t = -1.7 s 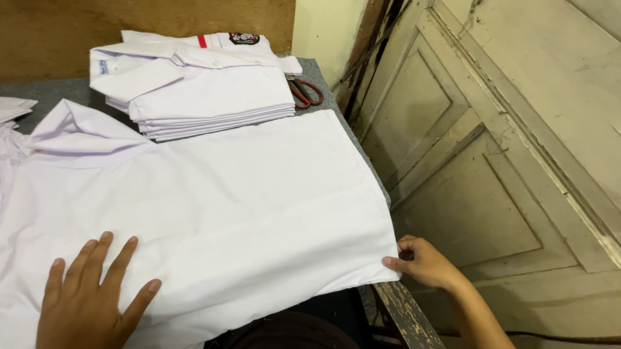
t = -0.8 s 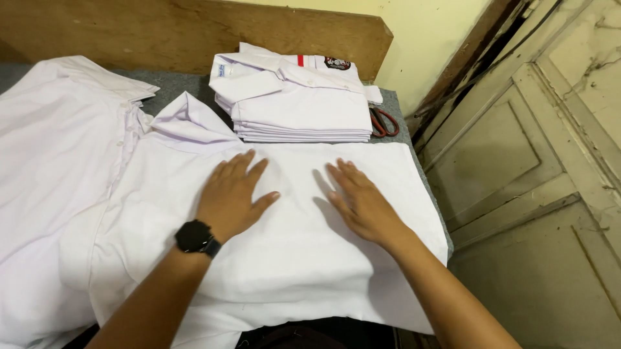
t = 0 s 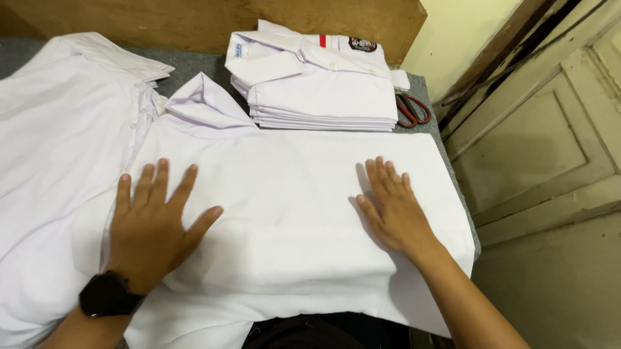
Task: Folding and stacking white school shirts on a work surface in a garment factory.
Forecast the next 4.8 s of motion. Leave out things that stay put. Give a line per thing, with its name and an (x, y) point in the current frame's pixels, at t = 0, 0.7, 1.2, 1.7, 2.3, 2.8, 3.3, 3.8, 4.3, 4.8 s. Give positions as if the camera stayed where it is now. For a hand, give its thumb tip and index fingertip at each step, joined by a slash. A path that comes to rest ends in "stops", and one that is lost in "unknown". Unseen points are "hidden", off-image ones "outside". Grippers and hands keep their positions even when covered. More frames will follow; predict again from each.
white school shirt: (281, 218) (281, 218) (281, 218) (276, 229) (276, 235) (277, 228) (270, 217) (277, 218) (280, 235) (274, 232)
left hand: (215, 205)/(188, 168) (308, 341)/(302, 328) (297, 323)/(291, 317) (278, 307)/(281, 312) (266, 332)/(283, 320) (274, 336)/(282, 328) (262, 332)/(278, 330) (165, 321)/(135, 308) (143, 327)/(111, 316) (334, 342)/(349, 329)
right hand: (363, 191)/(375, 161) (350, 289)/(347, 280) (350, 278)/(350, 281) (488, 262)/(507, 260) (267, 332)/(262, 312) (264, 321)/(260, 324) (425, 282)/(415, 299) (449, 305)/(443, 289) (454, 300)/(457, 300) (454, 304)/(467, 286)

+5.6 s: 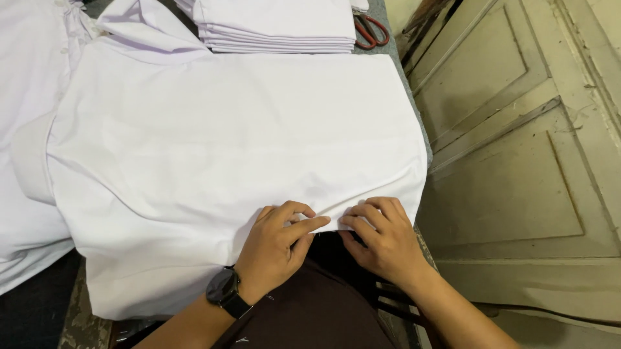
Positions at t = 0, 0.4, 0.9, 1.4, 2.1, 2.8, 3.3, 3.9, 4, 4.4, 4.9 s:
white school shirt: (238, 147) (237, 146) (238, 148) (237, 150) (234, 151) (233, 153) (231, 152) (248, 162) (250, 161) (244, 163) (238, 164)
left hand: (308, 231)/(327, 224) (318, 232)/(329, 224) (319, 233)/(329, 225) (319, 233)/(329, 226) (315, 234)/(328, 226) (318, 234)/(328, 228) (319, 236)/(329, 229) (193, 271)/(211, 256) (200, 272)/(211, 260) (207, 261)/(219, 257) (205, 262)/(215, 258)
right hand: (341, 227)/(344, 224) (347, 229)/(344, 223) (336, 231)/(336, 227) (397, 214)/(389, 217) (325, 246)/(327, 230) (356, 228)/(357, 226) (380, 250)/(391, 225) (419, 223)/(410, 223) (421, 223)/(412, 222) (302, 263)/(297, 247) (241, 256)/(243, 252)

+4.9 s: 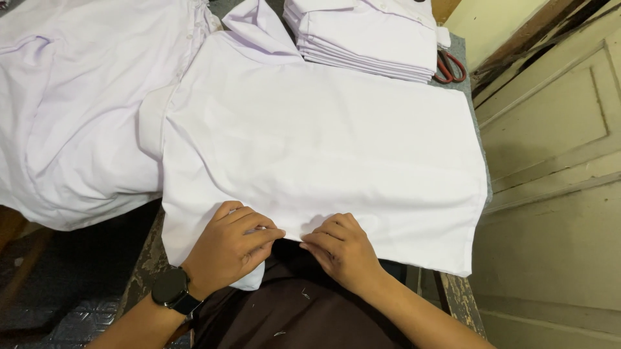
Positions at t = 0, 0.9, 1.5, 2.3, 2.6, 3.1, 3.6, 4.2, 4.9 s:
white school shirt: (320, 158) (322, 156) (320, 157) (319, 159) (319, 158) (328, 157) (317, 155) (311, 147) (318, 151)
left hand: (272, 239)/(281, 237) (273, 241)/(284, 239) (273, 237)/(283, 235) (274, 238)/(285, 236) (274, 238)/(284, 237) (237, 201)/(224, 188) (174, 172)/(156, 213) (178, 95)/(151, 67) (229, 33)/(212, 34)
right hand: (301, 243)/(305, 239) (407, 240)/(409, 227) (307, 243)/(307, 240) (313, 242)/(315, 243) (335, 239)/(335, 242) (516, 228)/(542, 219) (482, 194)/(486, 193) (484, 155)/(481, 154) (457, 84)/(457, 90)

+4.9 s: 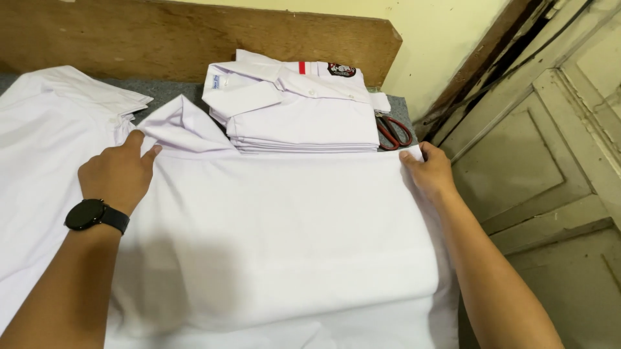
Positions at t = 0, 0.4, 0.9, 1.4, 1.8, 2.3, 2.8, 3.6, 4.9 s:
white school shirt: (277, 242) (263, 244) (269, 244) (269, 244) (269, 244) (266, 255) (278, 261) (279, 240) (276, 244)
left hand: (153, 148)/(137, 151) (204, 162)/(200, 148) (247, 218)/(228, 179) (188, 273)/(172, 232) outside outside outside (118, 309)/(92, 280) (104, 302)/(69, 299)
right hand: (403, 154)/(404, 158) (395, 159)/(407, 141) (354, 194)/(367, 169) (395, 233)/(409, 197) (436, 317)/(469, 290) (446, 339)/(438, 326) outside/(459, 343) (453, 264)/(450, 286) (450, 266)/(460, 295)

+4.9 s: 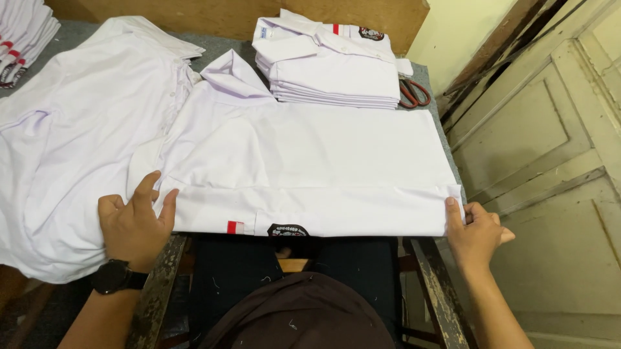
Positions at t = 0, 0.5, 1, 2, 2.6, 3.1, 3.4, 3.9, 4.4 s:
white school shirt: (303, 173) (301, 170) (302, 174) (297, 173) (304, 180) (299, 177) (290, 185) (302, 200) (300, 195)
left hand: (173, 188)/(153, 175) (274, 227)/(289, 211) (214, 168)/(190, 152) (261, 130)/(234, 113) (199, 113)/(202, 92) (187, 112)/(194, 106) (166, 123)/(169, 120) (176, 164)/(188, 171) (183, 194)/(201, 167)
right hand: (452, 200)/(458, 226) (452, 202)/(458, 222) (448, 197)/(450, 195) (315, 138)/(321, 118) (417, 124)/(418, 109) (419, 125)/(424, 119) (441, 142)/(440, 136) (445, 178)/(435, 170) (411, 188)/(397, 158)

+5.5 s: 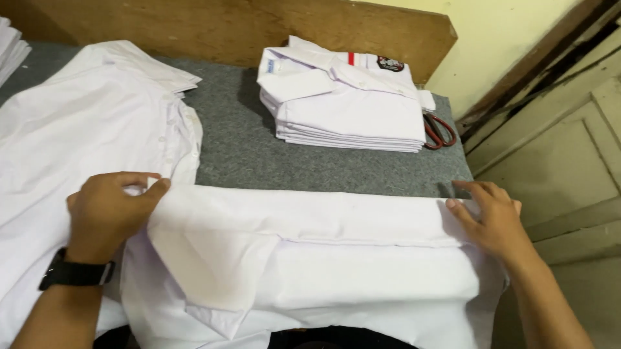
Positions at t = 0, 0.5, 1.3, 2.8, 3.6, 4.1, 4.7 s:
white school shirt: (310, 267) (304, 265) (310, 235) (315, 233) (317, 231) (317, 231) (318, 223)
left hand: (163, 180)/(155, 192) (179, 191)/(161, 206) (206, 142)/(195, 138) (238, 140)/(230, 141) (316, 196)/(310, 155) (247, 153)/(216, 129) (179, 149)/(193, 130)
right hand: (447, 205)/(448, 186) (467, 203)/(473, 211) (460, 162)/(471, 173) (451, 163)/(451, 155) (354, 182)/(357, 156) (428, 181)/(456, 164) (240, 160)/(232, 143)

